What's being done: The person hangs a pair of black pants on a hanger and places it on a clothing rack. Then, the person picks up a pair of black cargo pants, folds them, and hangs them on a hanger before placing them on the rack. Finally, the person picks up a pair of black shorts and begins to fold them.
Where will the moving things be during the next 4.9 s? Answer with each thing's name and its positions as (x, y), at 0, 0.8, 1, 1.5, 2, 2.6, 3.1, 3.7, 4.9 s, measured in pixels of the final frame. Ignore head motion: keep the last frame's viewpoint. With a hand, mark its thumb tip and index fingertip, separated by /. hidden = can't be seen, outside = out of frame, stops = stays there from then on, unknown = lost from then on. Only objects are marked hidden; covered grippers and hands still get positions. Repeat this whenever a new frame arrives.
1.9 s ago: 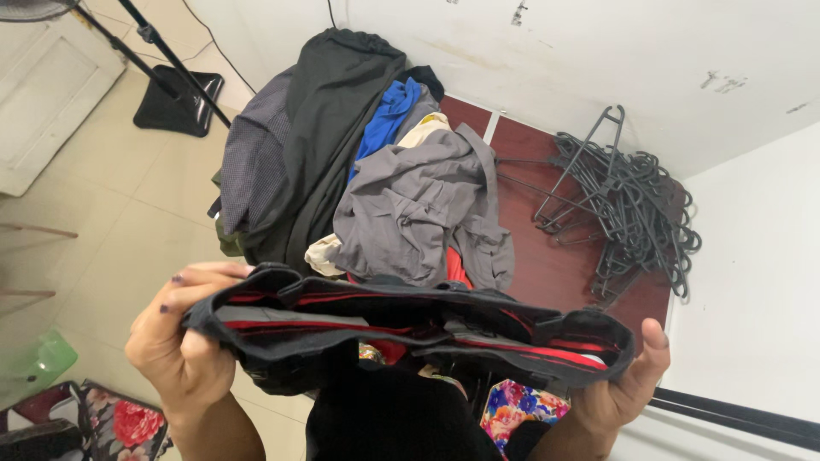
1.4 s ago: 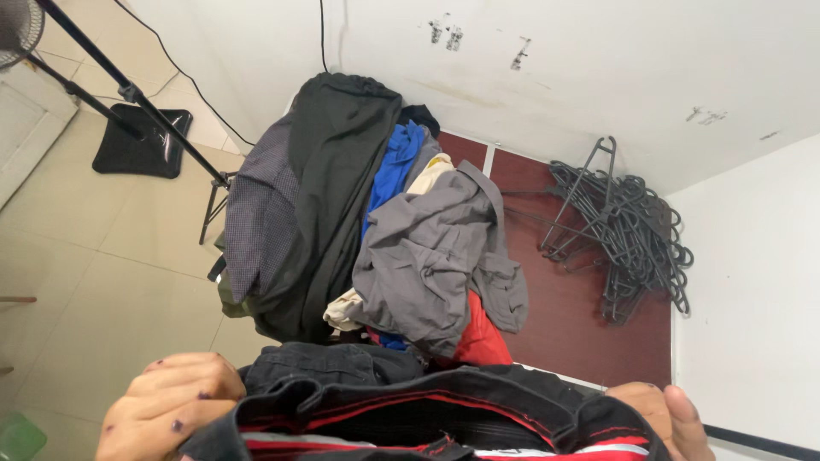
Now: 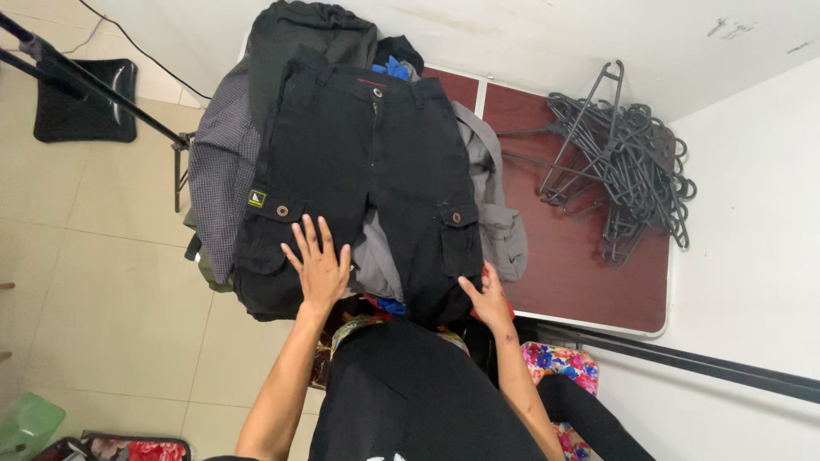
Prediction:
black cargo pants: (363, 186) (375, 201) (374, 202) (376, 204) (376, 205) (375, 201) (375, 204) (385, 210) (400, 226)
left hand: (348, 247)/(321, 217) (443, 304)/(457, 296) (442, 297)/(452, 301) (433, 305)/(425, 312) (439, 313)/(426, 303) (438, 319)/(431, 325) (451, 341)/(447, 325) (464, 361)/(461, 344) (478, 401)/(483, 393)
right hand: (461, 281)/(481, 257) (502, 289)/(504, 269) (490, 301)/(495, 282) (502, 309)/(513, 280) (495, 313)/(518, 285) (496, 307)/(502, 285) (495, 309)/(506, 282) (513, 345)/(526, 303) (530, 414)/(545, 361)

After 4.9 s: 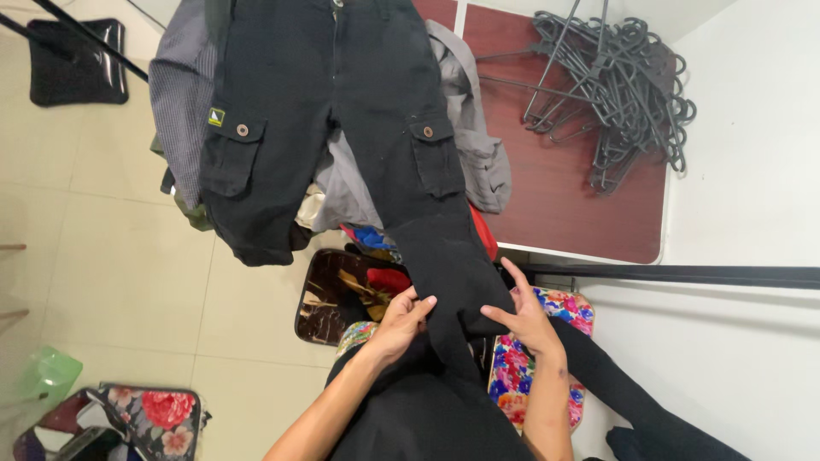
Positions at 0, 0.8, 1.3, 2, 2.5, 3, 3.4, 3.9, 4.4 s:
black cargo pants: (336, 122) (313, 131) (325, 132) (328, 133) (346, 134) (349, 134) (345, 139) (335, 148) (331, 138)
left hand: (432, 300)/(439, 294) (407, 364)/(416, 333) (425, 380)/(422, 367) (454, 399)/(439, 339) (438, 319)/(400, 288) (472, 319)/(470, 277) (495, 411)/(500, 395) (491, 392)/(494, 377) (400, 323)/(398, 306)
right hand: (485, 307)/(502, 258) (466, 321)/(499, 290) (486, 339)/(505, 310) (513, 368)/(525, 328) (511, 383)/(516, 337) (525, 379)/(526, 336) (519, 369)/(518, 332) (501, 347)/(503, 333) (502, 320)/(506, 308)

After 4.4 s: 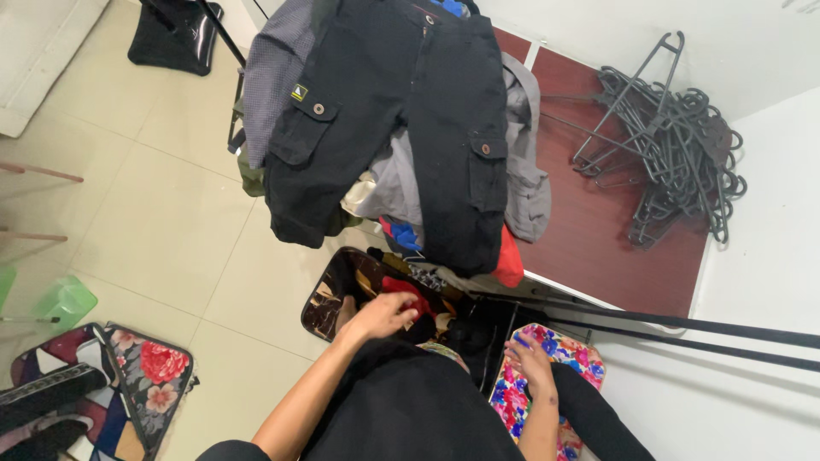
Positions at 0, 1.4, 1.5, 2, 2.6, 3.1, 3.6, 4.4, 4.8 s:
black cargo pants: (395, 122) (377, 86) (375, 81) (369, 74) (373, 77) (378, 85) (378, 81) (377, 83) (383, 97)
left hand: (413, 310)/(414, 296) (267, 165)/(269, 162) (265, 163)/(270, 165) (260, 153)/(262, 152) (269, 157)/(269, 159) (278, 150)/(280, 149) (271, 146)/(270, 145) (278, 140)/(280, 131) (287, 196)/(282, 179)
right hand: (509, 338)/(515, 329) (347, 161)/(373, 130) (345, 152)/(379, 123) (318, 179)/(362, 138) (337, 177)/(379, 150) (352, 171)/(378, 164) (360, 159)/(381, 150) (346, 168)/(371, 151) (329, 207)/(349, 189)

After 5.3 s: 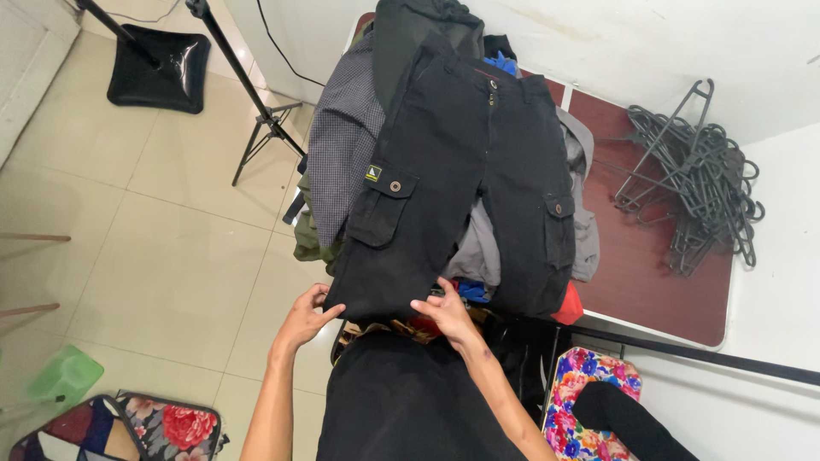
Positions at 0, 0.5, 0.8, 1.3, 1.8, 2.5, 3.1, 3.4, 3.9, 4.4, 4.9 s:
black cargo pants: (464, 182) (450, 179) (447, 181) (452, 182) (456, 182) (443, 182) (436, 190) (438, 193) (441, 180) (446, 183) (453, 190)
left hand: (341, 306)/(334, 295) (328, 291)/(312, 245) (334, 293)/(314, 252) (327, 311)/(305, 283) (371, 339)/(368, 326) (377, 333)/(375, 320) (328, 384)/(318, 356) (324, 398)/(306, 363) (279, 409)/(259, 386) (360, 299)/(352, 275) (484, 252)/(487, 223)
right hand: (417, 303)/(437, 276) (419, 313)/(462, 246) (435, 305)/(466, 241) (412, 323)/(431, 282) (421, 321)/(428, 296) (433, 307)/(435, 281) (404, 363)/(410, 318) (399, 384)/(410, 327) (417, 366)/(420, 328) (466, 326)/(473, 302) (492, 351)/(499, 334)

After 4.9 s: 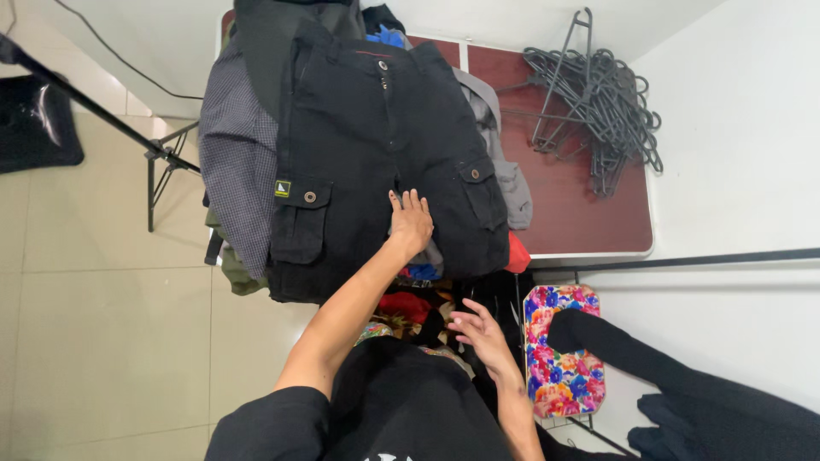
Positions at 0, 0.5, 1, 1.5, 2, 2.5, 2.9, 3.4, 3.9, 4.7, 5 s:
black cargo pants: (384, 173) (373, 158) (373, 161) (365, 161) (361, 166) (362, 151) (364, 161) (366, 163) (357, 169) (344, 172) (333, 168)
left hand: (427, 227)/(423, 197) (358, 178)/(341, 140) (350, 157)/(337, 124) (325, 103)/(308, 58) (321, 112)/(305, 70) (352, 180)/(344, 144) (349, 227)/(341, 188) (336, 280)/(337, 243) (355, 329)/(349, 317) (419, 254)/(422, 222) (425, 241)/(422, 216)
right hand: (458, 319)/(461, 300) (480, 275)/(487, 253) (441, 176)/(454, 143) (389, 122)/(404, 81) (386, 127)/(407, 86) (392, 167)/(400, 132) (422, 218)/(434, 185) (442, 264)/(447, 233) (453, 346)/(480, 325) (488, 321)/(499, 309) (508, 290)/(508, 281)

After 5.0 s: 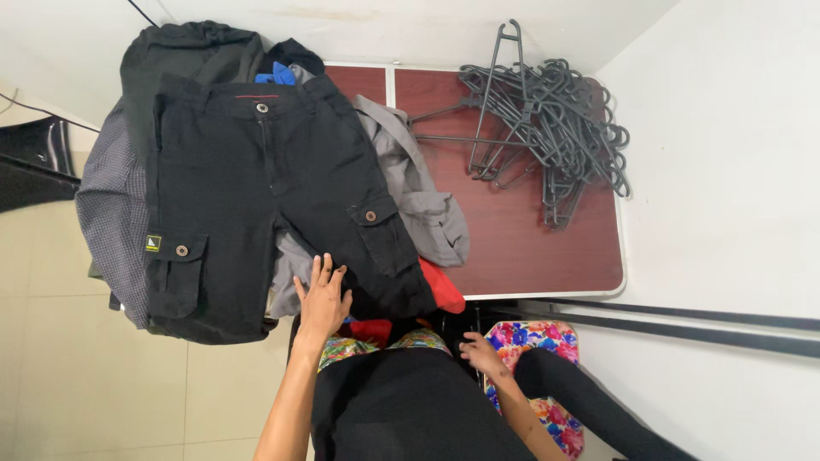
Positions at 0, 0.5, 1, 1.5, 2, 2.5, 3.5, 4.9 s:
black plastic hanger: (501, 102) (501, 102) (501, 102) (501, 102) (501, 102) (498, 85) (481, 120) (599, 111)
left hand: (347, 293)/(343, 266) (356, 240)/(348, 209) (461, 140)/(469, 113) (460, 88)/(468, 73) (427, 96)/(436, 98) (418, 132)/(424, 133) (412, 149)/(418, 144) (393, 206)/(401, 198)
right hand: (450, 335)/(454, 323) (468, 319)/(477, 327) (450, 153)/(457, 99) (454, 122)/(457, 74) (452, 109)/(454, 82) (477, 100)/(495, 80) (468, 150)/(480, 126) (538, 132)/(565, 124)

